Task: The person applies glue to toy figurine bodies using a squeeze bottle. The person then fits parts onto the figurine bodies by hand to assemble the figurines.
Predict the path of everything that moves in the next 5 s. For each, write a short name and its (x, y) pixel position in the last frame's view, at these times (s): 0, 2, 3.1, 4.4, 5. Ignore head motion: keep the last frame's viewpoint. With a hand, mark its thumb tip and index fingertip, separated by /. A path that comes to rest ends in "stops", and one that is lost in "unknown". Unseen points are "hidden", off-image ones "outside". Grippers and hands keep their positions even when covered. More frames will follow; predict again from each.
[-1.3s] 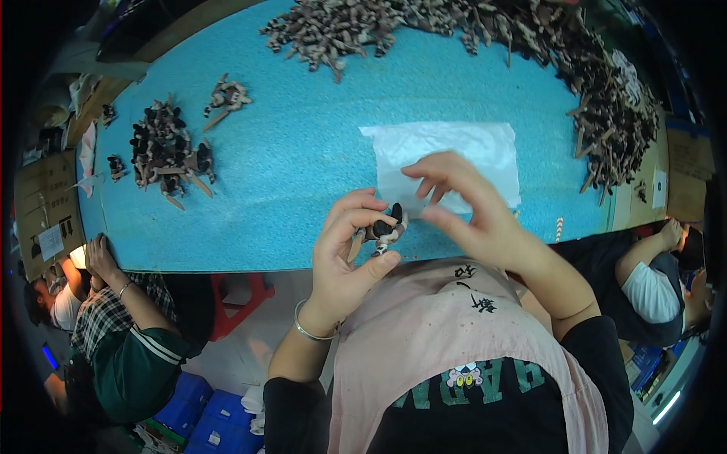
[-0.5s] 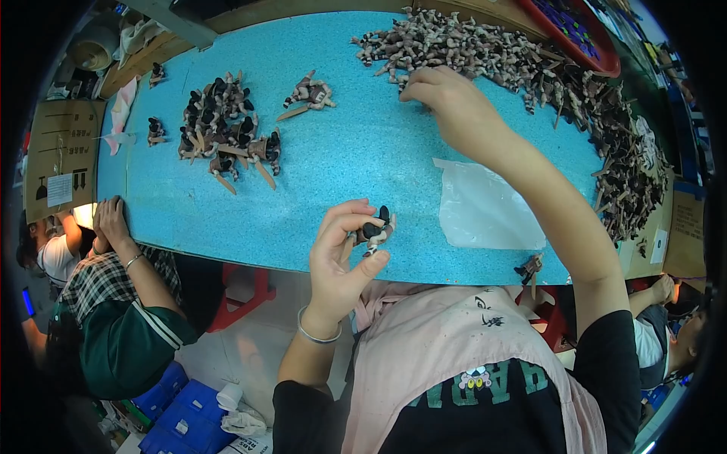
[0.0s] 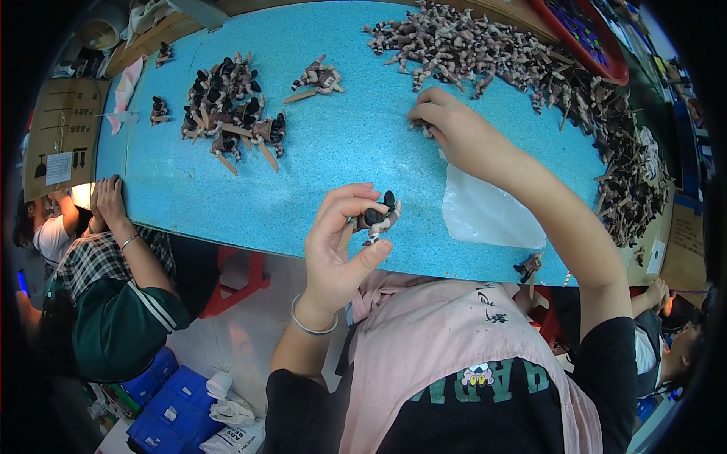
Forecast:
brown figurine body with sword: (528, 268) (482, 260) (484, 263) (484, 267) (491, 265)
small figurine arm part: (423, 126) (510, 224) (475, 268) (471, 268) (479, 279)
left hand: (393, 244)/(380, 207) (467, 282)/(474, 237) (468, 265)/(473, 244) (479, 286)/(475, 236) (483, 300)/(483, 260)
right hand: (437, 128)/(415, 115) (517, 224)/(502, 220) (485, 274)/(482, 259) (483, 285)/(485, 276) (482, 283)/(486, 245)

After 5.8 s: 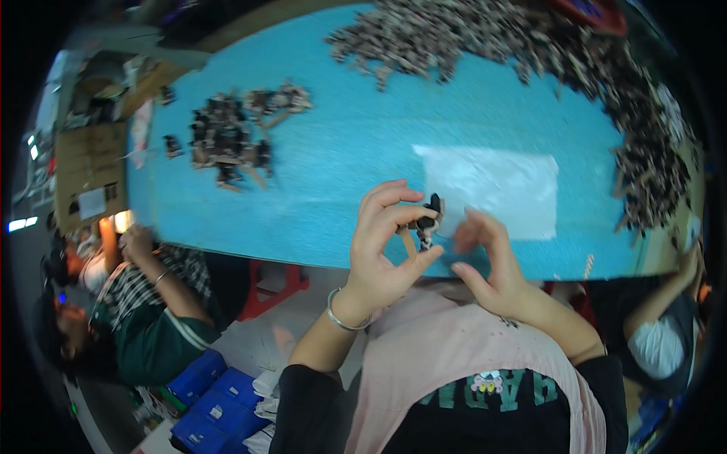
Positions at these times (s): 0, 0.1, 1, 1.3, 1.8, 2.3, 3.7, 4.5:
brown figurine body with sword: (426, 221) (373, 190) (256, 99) hidden hidden hidden hidden hidden
small figurine arm part: (426, 236) (379, 202) hidden hidden hidden hidden hidden hidden
assembled brown figurine with sword: (290, 100) (290, 100) (290, 100) (273, 97) hidden hidden hidden hidden
bunch of figurine bodies: hidden hidden hidden hidden hidden (630, 184) (612, 212) (608, 211)
headless figurine body: hidden hidden hidden hidden hidden hidden (546, 244) (455, 260)
headless figurine body: hidden hidden hidden hidden hidden hidden (570, 192) (599, 180)
left hand: (435, 249)/(426, 216) (394, 216)/(377, 187) (298, 134)/(278, 103) (287, 113)/(285, 90) (258, 93)/(254, 69) (573, 180)/(603, 156) (537, 258)/(553, 244) (441, 274)/(464, 243)
right hand: (454, 267)/(459, 223) (447, 276)/(438, 249) (454, 251)/(443, 249) (452, 250)/(442, 249) (421, 248)/(411, 244) (624, 210)/(638, 203) (573, 221)/(568, 203) (595, 201)/(589, 172)

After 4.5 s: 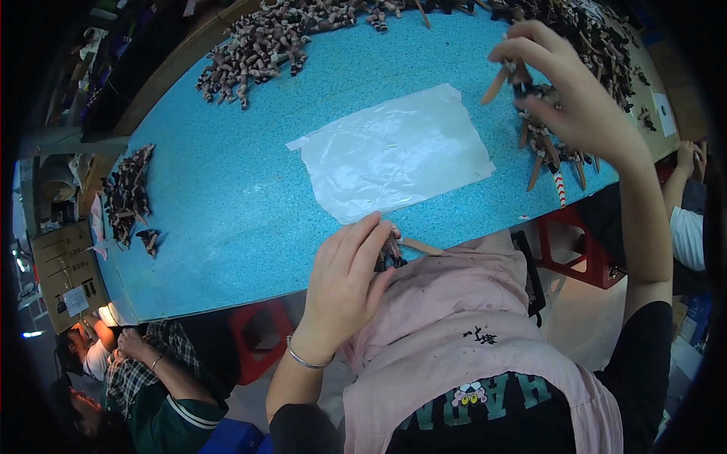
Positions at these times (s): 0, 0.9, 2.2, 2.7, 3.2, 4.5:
headless figurine body: (389, 247) (387, 236) (420, 225) (431, 225) (423, 236) (338, 250)
headless figurine body: (518, 77) (418, 220) (457, 214) (453, 218) (453, 218) (383, 237)
headless figurine body: hidden hidden (537, 106) (537, 106) hidden (419, 223)
headless figurine body: hidden hidden (554, 146) (553, 154) (552, 162) (491, 205)
left hand: (384, 269)/(386, 222) (389, 264)/(378, 214) (420, 253)/(419, 206) (437, 242)/(440, 191) (525, 122)/(534, 77) (351, 274)/(328, 235)
right hand: (529, 106)/(499, 72) (443, 249)/(428, 216) (456, 208)/(440, 189) (523, 175)/(522, 145) (555, 179)/(545, 152) (495, 228)/(484, 183)

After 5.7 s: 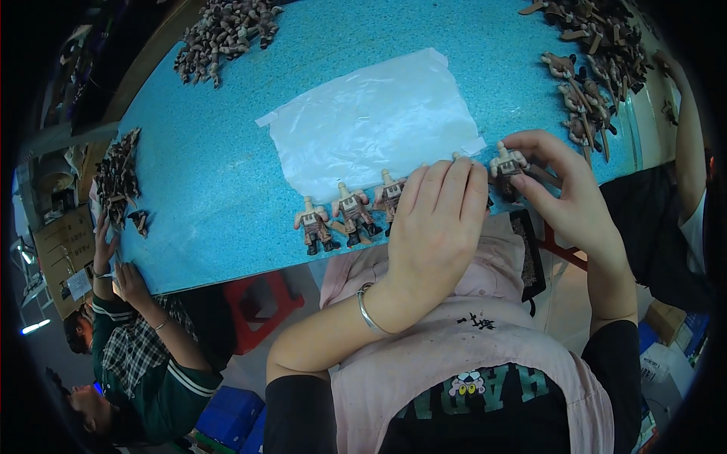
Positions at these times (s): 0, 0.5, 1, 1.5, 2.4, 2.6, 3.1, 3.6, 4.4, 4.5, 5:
headless figurine body: (353, 212) (347, 206) (346, 206) (333, 216) (313, 221) stops
headless figurine body: (391, 196) (387, 200) (384, 204) (362, 199) stops
headless figurine body: hidden hidden (410, 202) (391, 192) stops
headless figurine body: (466, 170) (471, 180) (436, 197) (419, 180) stops
headless figurine body: (508, 170) (500, 180) (477, 175) (453, 169) stops
white squeeze glue bottle: outside outside outside outside outside (325, 14) (378, 197) (326, 240) (318, 241) (320, 234) (360, 224)
left hand: (475, 214)/(480, 166) (452, 231)/(443, 169) (382, 239)/(368, 176) (343, 219)/(322, 163) (208, 110)/(205, 102) (195, 107)/(191, 99) (169, 111)/(181, 97) (165, 104)/(184, 95) (166, 104)/(183, 96) (167, 104)/(184, 96) (168, 109)/(178, 96)
right hand: (519, 176)/(508, 144) (494, 220)/(490, 152) (438, 231)/(410, 175) (423, 167)/(397, 108) outside (347, 39)/(355, 24) (405, 188)/(423, 148) (349, 249)/(348, 223) (338, 248)/(334, 225) (337, 248)/(334, 225) (381, 233)/(385, 207)

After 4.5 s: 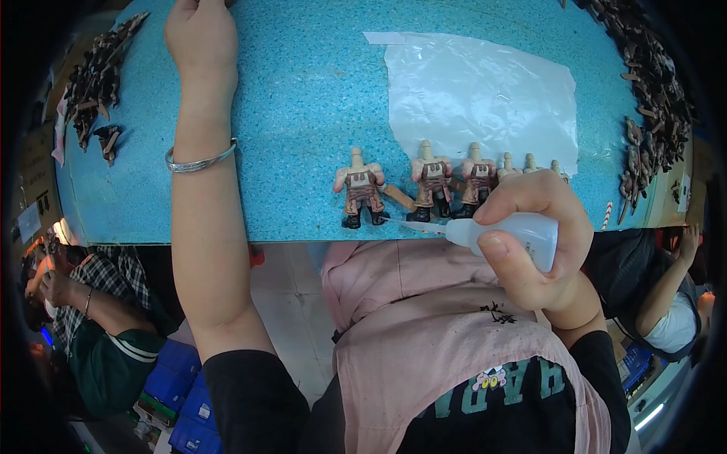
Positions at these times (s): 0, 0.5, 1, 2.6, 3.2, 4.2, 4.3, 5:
white squeeze glue bottle: (515, 238) (589, 247) (600, 246) (634, 258) (628, 251) (639, 261) stops
right hand: (469, 244)/(480, 217) (533, 243)/(551, 220) (541, 235)/(554, 221) (586, 255)/(583, 231) (572, 260)/(573, 232) (593, 270)/(593, 246) (589, 267)/(591, 243) (584, 268)/(589, 245)

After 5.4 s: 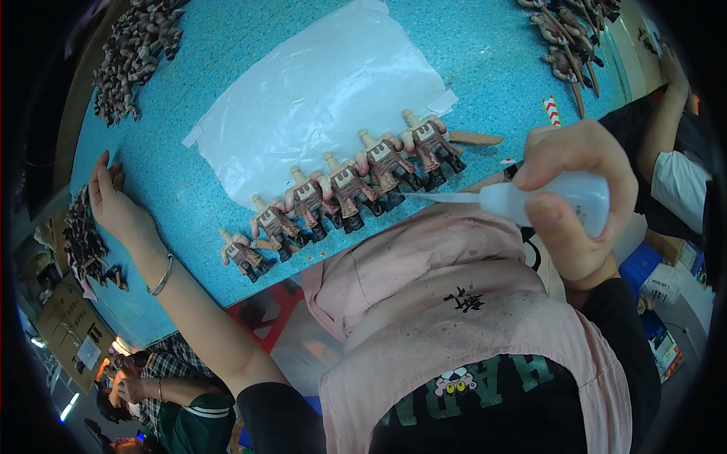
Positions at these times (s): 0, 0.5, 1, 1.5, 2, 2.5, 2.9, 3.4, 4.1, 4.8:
white squeeze glue bottle: (559, 202) (567, 190) (568, 195) (612, 183) (596, 182) (592, 188) (614, 97) hidden hidden hidden
left hand: (98, 169)/(104, 153) (98, 166)/(105, 152) (97, 171)/(103, 155) (96, 172)/(102, 157) (97, 171)/(102, 156) (98, 173)/(104, 156) (101, 165)/(110, 153) (129, 155)/(136, 146) (131, 144)/(136, 136) (132, 138)/(138, 131)
right hand: (522, 224)/(524, 183) (537, 203)/(534, 168) (531, 217)/(531, 175) (594, 180)/(581, 156) (571, 187)/(565, 159) (565, 201)/(560, 168) (608, 94)/(599, 74) unknown

